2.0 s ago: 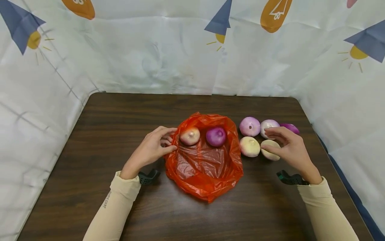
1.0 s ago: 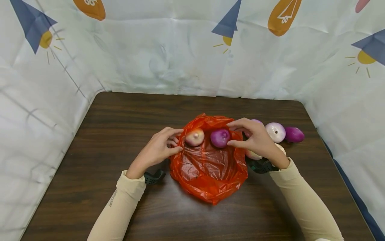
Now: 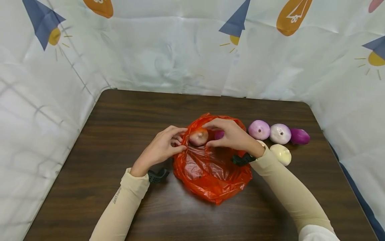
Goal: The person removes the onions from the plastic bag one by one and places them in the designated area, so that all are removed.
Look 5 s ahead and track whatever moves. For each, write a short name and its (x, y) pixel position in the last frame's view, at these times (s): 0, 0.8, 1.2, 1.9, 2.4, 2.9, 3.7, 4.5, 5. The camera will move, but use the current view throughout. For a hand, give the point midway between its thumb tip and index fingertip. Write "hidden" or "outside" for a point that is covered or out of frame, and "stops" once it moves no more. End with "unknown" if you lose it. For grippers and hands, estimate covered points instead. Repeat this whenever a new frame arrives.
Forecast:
white and purple onion: (199, 137) (199, 137) (198, 136) (197, 138) (197, 141) (196, 141) (199, 144) (215, 144) (231, 142)
right hand: (199, 137) (191, 137) (191, 133) (190, 136) (189, 140) (188, 141) (192, 144) (209, 146) (226, 143)

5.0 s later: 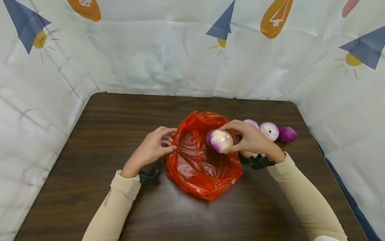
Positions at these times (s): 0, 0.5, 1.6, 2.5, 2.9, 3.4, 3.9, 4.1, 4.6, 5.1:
white and purple onion: (221, 141) (239, 138) (280, 139) (295, 147) (292, 150) (289, 151) (291, 151) (289, 154) stops
right hand: (216, 143) (235, 139) (278, 141) (293, 148) (290, 151) (287, 152) (292, 151) (293, 150) (289, 144) (263, 139)

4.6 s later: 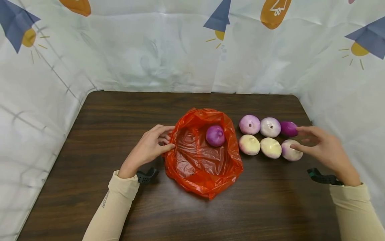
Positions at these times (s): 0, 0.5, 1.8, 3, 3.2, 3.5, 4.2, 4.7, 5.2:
round purple onion: (215, 136) (215, 136) (215, 136) (209, 142) (209, 143) (209, 144) (220, 140) (238, 139) (251, 145)
right hand: (291, 140) (264, 136) (214, 132) (205, 141) (205, 142) (205, 144) (218, 141) (237, 141) (252, 146)

